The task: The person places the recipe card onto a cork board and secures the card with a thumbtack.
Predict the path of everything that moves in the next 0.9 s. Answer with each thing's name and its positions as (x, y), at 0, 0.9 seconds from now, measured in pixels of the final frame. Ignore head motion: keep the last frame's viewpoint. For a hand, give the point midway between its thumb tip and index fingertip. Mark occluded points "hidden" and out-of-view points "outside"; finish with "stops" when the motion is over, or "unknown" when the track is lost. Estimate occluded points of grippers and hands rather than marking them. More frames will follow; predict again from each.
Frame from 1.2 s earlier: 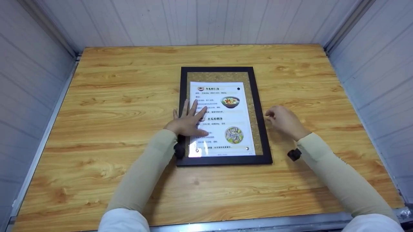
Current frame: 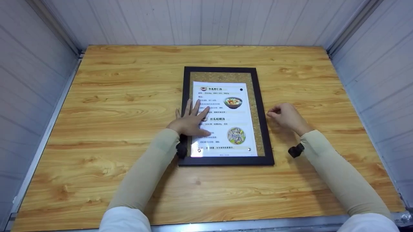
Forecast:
small thumbtack: (267, 115) (235, 99)
right hand: (266, 113) (232, 99)

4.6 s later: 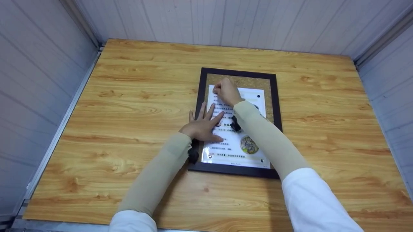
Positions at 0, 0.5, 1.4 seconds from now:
right hand: (212, 89) (211, 89) (208, 99)

